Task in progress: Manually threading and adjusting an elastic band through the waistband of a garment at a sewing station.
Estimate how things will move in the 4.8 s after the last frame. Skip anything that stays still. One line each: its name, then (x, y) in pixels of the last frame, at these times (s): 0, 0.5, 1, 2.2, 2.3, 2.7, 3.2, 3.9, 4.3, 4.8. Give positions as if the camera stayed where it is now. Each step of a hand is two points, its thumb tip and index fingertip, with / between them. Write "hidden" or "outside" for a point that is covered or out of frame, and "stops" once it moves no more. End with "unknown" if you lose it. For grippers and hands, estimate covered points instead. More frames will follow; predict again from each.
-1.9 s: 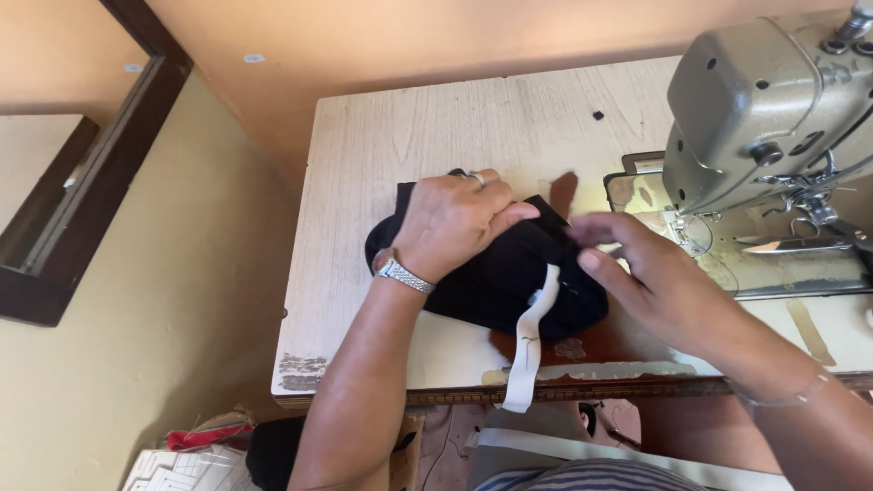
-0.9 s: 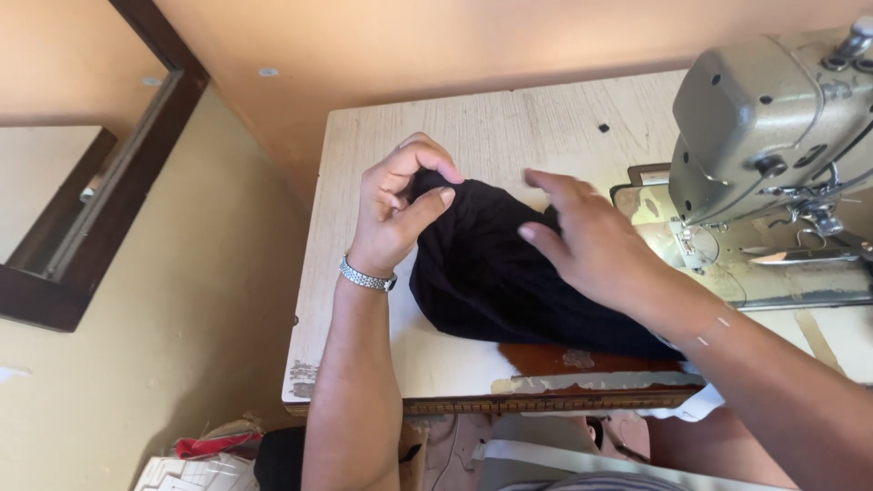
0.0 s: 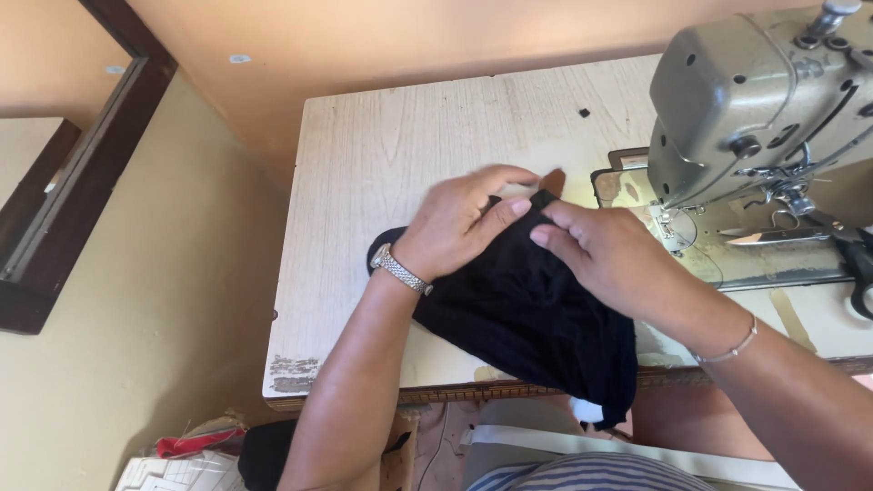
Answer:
black garment: (525, 311) (515, 288) (483, 276) (511, 260) (522, 305) (535, 263) (514, 297) (517, 286) (516, 302) (521, 294)
white elastic band: (587, 411) (587, 411) (601, 395) (566, 450) (571, 449) (579, 413) (456, 415) (469, 410) (464, 402) (464, 399)
left hand: (526, 195)/(537, 176) (455, 154)/(431, 177) (338, 111)/(332, 142) (445, 122)/(471, 106) (521, 199)/(534, 194) (405, 292)/(408, 221) (363, 218)/(378, 178) (490, 156)/(489, 159) (497, 202)/(499, 192) (487, 189)/(489, 182)
right hand: (546, 234)/(555, 246) (557, 248)/(565, 262) (581, 278)/(615, 300) (580, 246)/(598, 138) (537, 236)/(547, 134) (640, 155)/(633, 122) (599, 209)/(599, 197) (522, 154)/(508, 150) (513, 192)/(500, 184) (522, 171)/(511, 170)

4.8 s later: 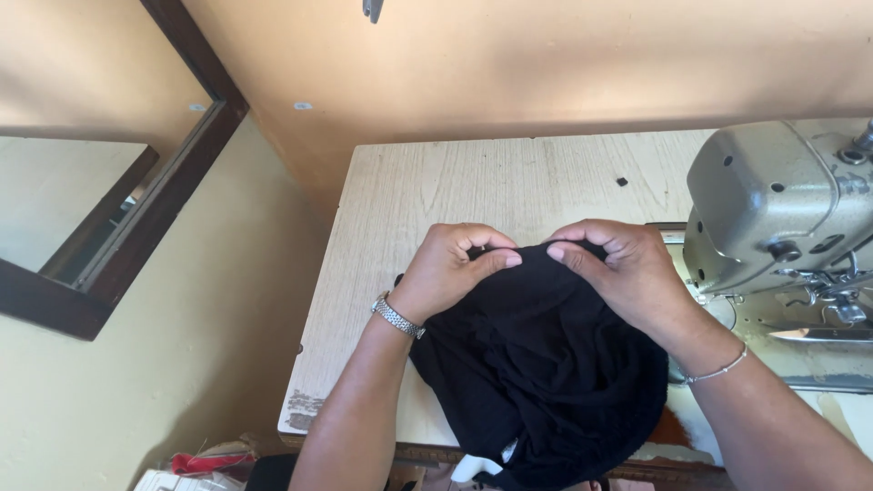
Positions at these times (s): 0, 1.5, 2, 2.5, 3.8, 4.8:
left hand: (520, 256)/(522, 249) (534, 267)/(531, 256) (529, 260)/(528, 257) (527, 256)/(524, 248) (531, 266)/(521, 253) (498, 228)/(500, 230)
right hand: (556, 242)/(546, 240) (547, 259)/(529, 247) (550, 258)/(536, 252) (574, 247)/(558, 237) (569, 254)/(559, 248) (559, 332)/(546, 295)

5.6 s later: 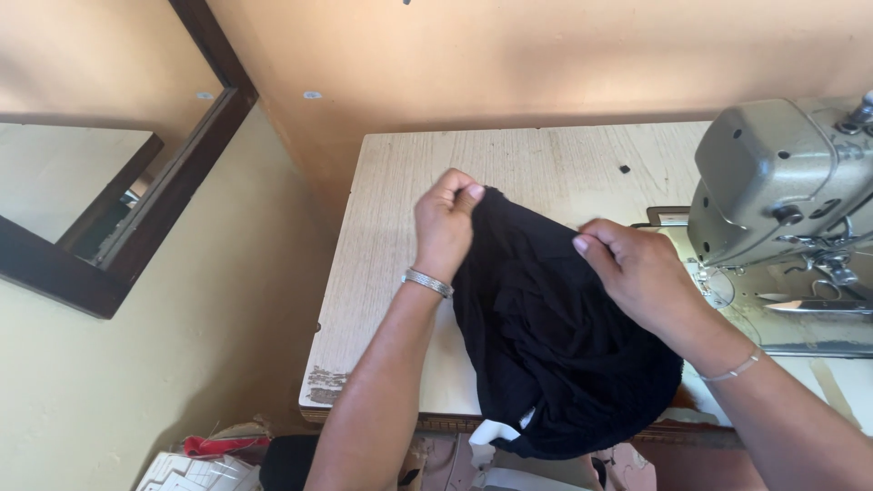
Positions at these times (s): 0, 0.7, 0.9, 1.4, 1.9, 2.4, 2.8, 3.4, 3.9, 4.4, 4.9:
black garment: (559, 334) (563, 338) (560, 343) (561, 341) (562, 327) (576, 332) (545, 293) (531, 252) (527, 261) stops
white elastic band: (488, 434) (486, 435) (486, 435) (485, 430) (489, 431) (493, 430) (465, 405) (404, 387) (389, 277) stops
left hand: (477, 186)/(478, 194) (508, 188)/(508, 200) (515, 194)/(514, 206) (523, 195)/(519, 204) (519, 192)/(522, 197) (522, 240)/(524, 195) (432, 249)/(435, 236) (539, 205)/(535, 152) (545, 217)/(539, 203) (553, 219)/(554, 207) (529, 220)/(526, 211)
right hand: (579, 243)/(578, 249) (594, 284)/(606, 256) (554, 238)/(559, 209) (575, 243)/(580, 232) (555, 198)/(545, 198) (586, 190)/(575, 181) (613, 171)/(596, 167) (599, 183)/(588, 175) (580, 201)/(572, 193) (564, 209)/(552, 185) (583, 200)/(571, 194)

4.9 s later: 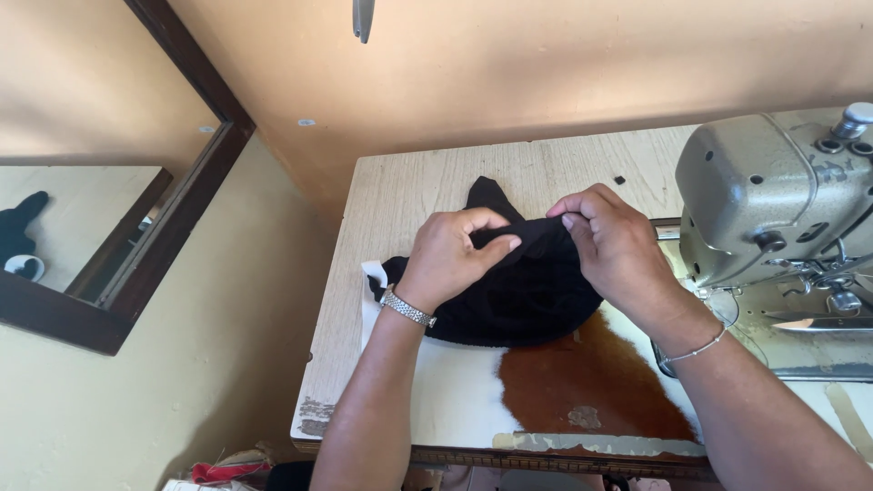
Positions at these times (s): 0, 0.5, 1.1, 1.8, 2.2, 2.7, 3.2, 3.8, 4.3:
black garment: (507, 289) (504, 298) (505, 295) (507, 295) (503, 283) (491, 291) (504, 292) (493, 325) (607, 465)
white elastic band: (370, 311) (371, 319) (378, 303) (379, 306) (379, 275) (379, 272) (372, 333) (359, 451) outside
left hand: (510, 244)/(507, 235) (531, 239)/(532, 226) (523, 246)/(524, 237) (524, 236)/(520, 246) (489, 215)/(488, 234) (480, 205)/(481, 222) (443, 187)/(436, 212) (501, 233)/(513, 207) (594, 373)/(563, 368)
right hand: (567, 222)/(554, 215) (548, 236)/(527, 222) (554, 228)/(542, 220) (544, 235)/(534, 227) (535, 268)/(517, 233) (511, 224)/(515, 222) (592, 277)/(597, 286) (498, 250)/(505, 244) (689, 385)/(716, 363)

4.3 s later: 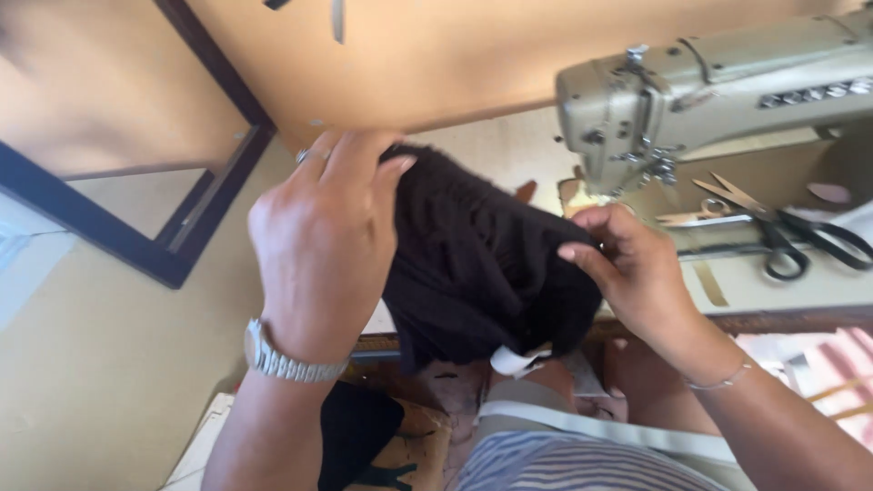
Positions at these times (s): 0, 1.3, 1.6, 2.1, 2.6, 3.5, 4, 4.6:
black garment: (477, 266) (615, 449) (637, 438) (612, 444) (601, 452) (595, 457) (644, 456) (617, 446)
white elastic band: (516, 361) hidden hidden hidden hidden (726, 472) (690, 490) hidden
left hand: (405, 148)/(392, 147) (580, 477)/(579, 490) (636, 490)/(632, 424) (597, 488)/outside outside (467, 456)/(422, 490) outside/(625, 404) (594, 437)/(603, 423)
right hand: (565, 249)/(580, 231) (698, 487)/(701, 479) outside/(655, 486) (681, 479)/(680, 477) outside/(651, 459) (861, 419)/(839, 402) (707, 472)/(704, 454) (643, 444)/(636, 422)

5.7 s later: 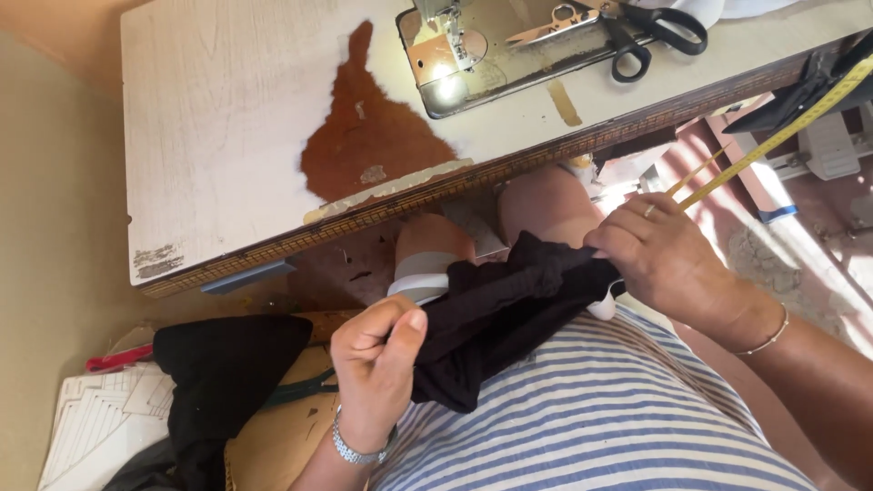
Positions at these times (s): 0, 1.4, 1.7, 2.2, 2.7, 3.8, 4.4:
black garment: (502, 307) (499, 311) (499, 312) (495, 313) (523, 304) (527, 315) (539, 327)
white elastic band: (604, 303) (557, 278) (559, 293) (563, 316) (629, 270) (623, 318) hidden
left hand: (420, 310)/(404, 356) (478, 313)/(475, 298) (479, 309)/(470, 298) (473, 313)/(464, 302) (456, 311)/(454, 296) (478, 302)/(470, 295) (544, 304)/(569, 280)
right hand: (597, 234)/(594, 243) (550, 296)/(532, 276) (532, 314)/(501, 275) (550, 306)/(521, 296) (662, 237)/(645, 237) (629, 283)/(602, 266) (620, 308)/(584, 301)

